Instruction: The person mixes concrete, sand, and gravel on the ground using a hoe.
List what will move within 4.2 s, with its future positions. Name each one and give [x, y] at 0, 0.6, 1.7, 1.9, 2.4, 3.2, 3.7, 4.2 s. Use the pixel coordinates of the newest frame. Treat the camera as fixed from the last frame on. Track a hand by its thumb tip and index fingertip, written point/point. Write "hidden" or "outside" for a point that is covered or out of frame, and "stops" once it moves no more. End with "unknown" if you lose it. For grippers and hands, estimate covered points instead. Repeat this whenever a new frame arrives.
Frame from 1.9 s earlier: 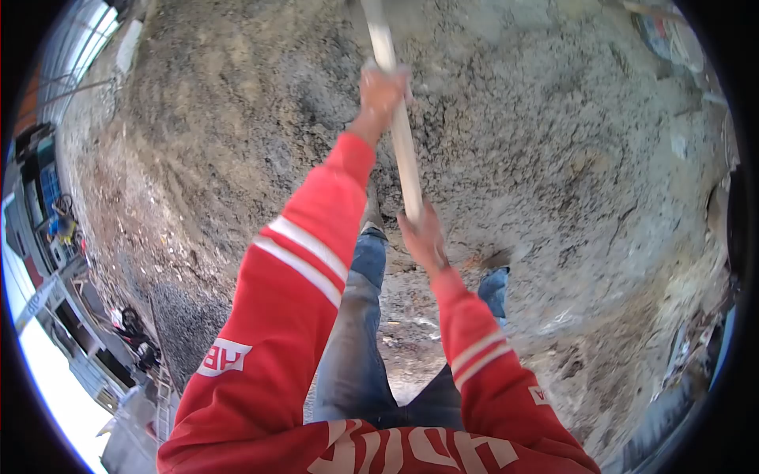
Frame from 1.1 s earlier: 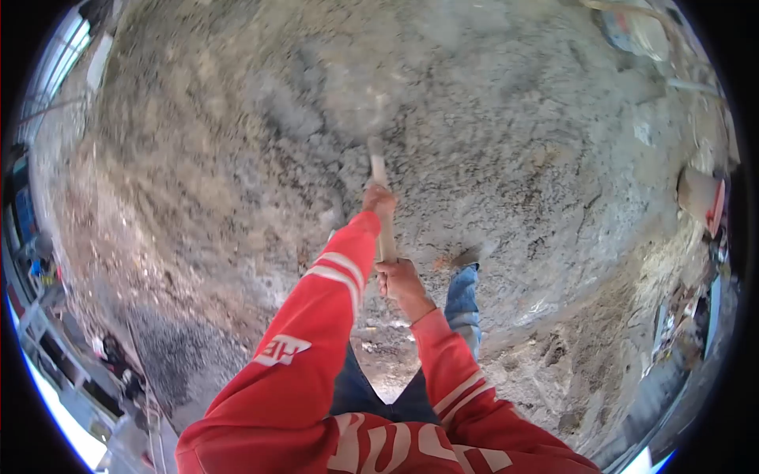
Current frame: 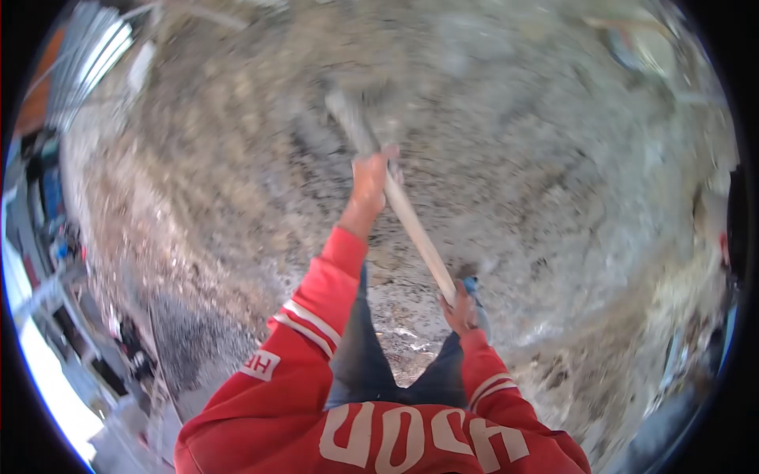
wooden-handled hoe: [387, 184] [251, 156] [348, 180] [291, 120] [288, 103] [425, 223] [550, 271] [331, 130]
left hand: [395, 150]/[391, 155] [265, 164]/[255, 169] [355, 171]/[352, 177] [287, 92]/[281, 95] [305, 114]/[299, 114] [426, 203]/[422, 205] [562, 243]/[554, 248] [338, 103]/[335, 104]
right hand: [441, 296]/[455, 285] [275, 217]/[285, 207] [403, 299]/[417, 283] [312, 192]/[326, 178] [293, 167]/[307, 161] [426, 272]/[427, 279] [573, 348]/[583, 339] [362, 236]/[375, 228]

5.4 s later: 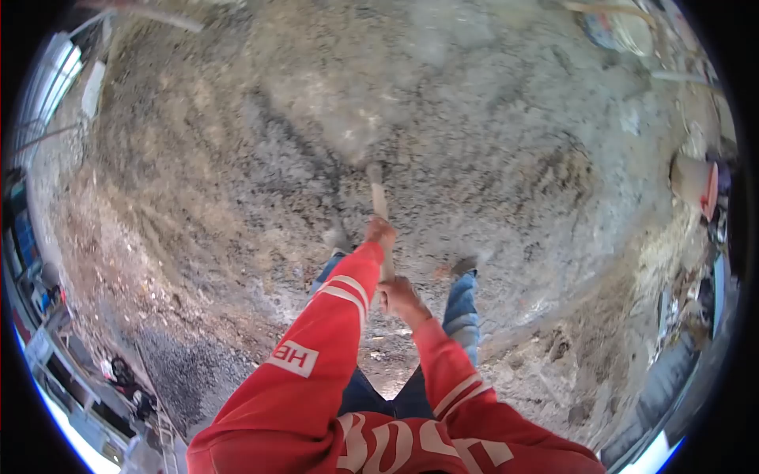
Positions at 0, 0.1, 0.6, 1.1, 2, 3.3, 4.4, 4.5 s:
wooden-handled hoe: [379, 211] [388, 209] [552, 247] [434, 171] [549, 250] [399, 225] [365, 188] [357, 205]
left hand: [388, 228]/[383, 226] [397, 225]/[392, 223] [550, 212]/[547, 210] [457, 133]/[435, 123] [550, 249]/[546, 235] [408, 238]/[400, 234] [378, 192]/[364, 190] [369, 214]/[355, 210]
right hand: [375, 285]/[378, 290] [394, 279]/[398, 287] [581, 327]/[586, 318] [437, 266]/[452, 250] [601, 324]/[603, 309] [409, 301]/[412, 305] [374, 280]/[384, 273] [363, 297]/[373, 293]

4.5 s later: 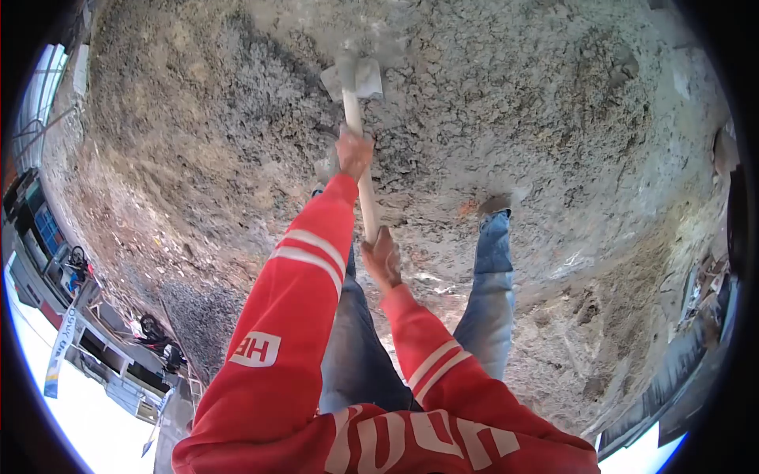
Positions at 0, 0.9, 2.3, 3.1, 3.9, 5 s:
wooden-handled hoe: [353, 122] [475, 242] [428, 199] [634, 227] hidden hidden
left hand: [371, 134]/[353, 130] [469, 206]/[469, 207] [444, 193]/[434, 192] [672, 303]/[664, 283] [268, 263]/[272, 262] [168, 226]/[180, 224]
right hand: [363, 241]/[376, 235] [541, 356]/[540, 348] [448, 291]/[455, 297] [626, 339]/[635, 325] [652, 182]/[647, 173] unknown

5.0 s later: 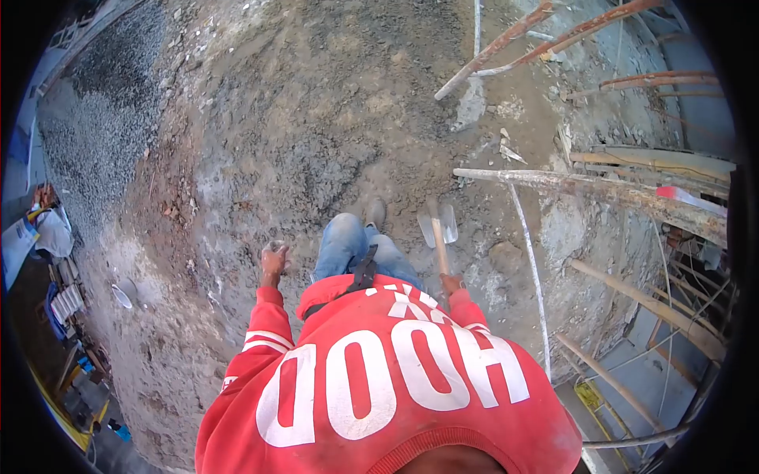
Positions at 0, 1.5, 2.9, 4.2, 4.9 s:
wooden-handled hoe: [440, 237] [483, 115] [389, 143] [374, 129] [332, 167]
left hand: [285, 247]/[282, 244] [308, 329]/[299, 334] [334, 171]/[332, 161] [368, 199]/[356, 197] [363, 205]/[362, 212]
right hand: [441, 274]/[443, 282] [474, 117]/[472, 123] [368, 143]/[365, 147] [360, 139]/[366, 139] [337, 179]/[344, 172]

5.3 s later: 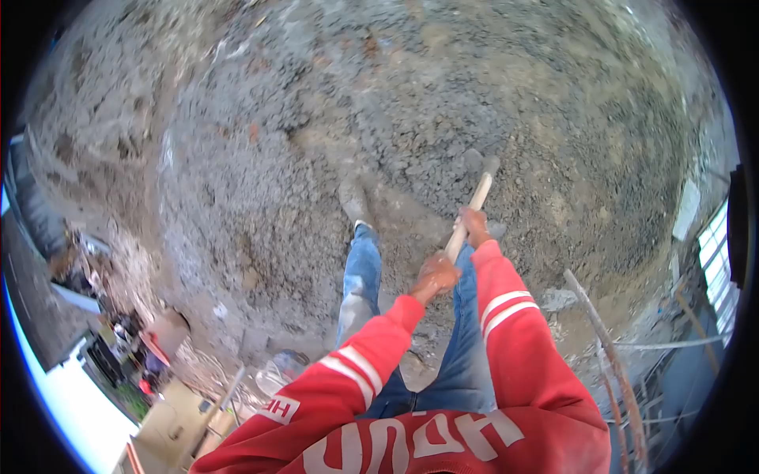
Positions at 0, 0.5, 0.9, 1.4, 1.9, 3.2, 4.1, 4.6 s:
wooden-handled hoe: [477, 204] [387, 241] [264, 317] [245, 68] [412, 149] [296, 252] [406, 135] [336, 240]
left hand: [460, 270]/[444, 264] [325, 309]/[326, 299] [245, 381]/[236, 367] [326, 207]/[314, 191] [480, 221]/[473, 232] [314, 342]/[309, 329] [453, 213]/[447, 223] [321, 311]/[325, 303]
right hand: [461, 207]/[462, 212] [416, 207]/[419, 211] [255, 296]/[257, 299] [191, 63]/[206, 58] [417, 168]/[429, 157] [288, 252]/[292, 252] [405, 149]/[418, 140] [342, 177]/[350, 178]

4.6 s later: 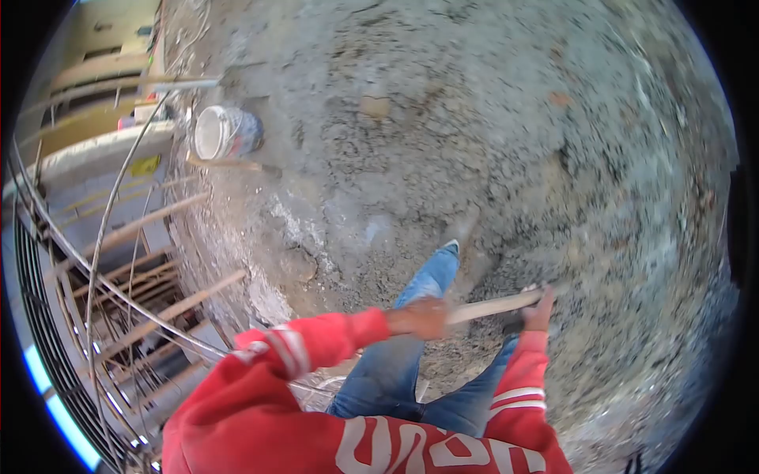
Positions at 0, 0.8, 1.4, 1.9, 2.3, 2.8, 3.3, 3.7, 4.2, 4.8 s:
wooden-handled hoe: [498, 306] [536, 323] [553, 340] [565, 358] [546, 335] [517, 332] [384, 220] [488, 291] [573, 359] [566, 367]
left hand: [440, 333]/[438, 314] [446, 348]/[447, 335] [493, 366]/[493, 356] [496, 380]/[490, 371] [492, 371]/[484, 362] [502, 357]/[490, 353] [274, 238]/[279, 219] [380, 298]/[389, 283] [527, 375]/[525, 367] [510, 373]/[508, 363]
right hand: [542, 281]/[538, 286] [557, 312]/[553, 313] [548, 336]/[543, 337] [551, 355]/[546, 359] [535, 329]/[534, 336] [530, 314]/[523, 315] [412, 210]/[407, 211] [500, 287]/[492, 282] [575, 350]/[572, 358] [564, 361]/[562, 368]

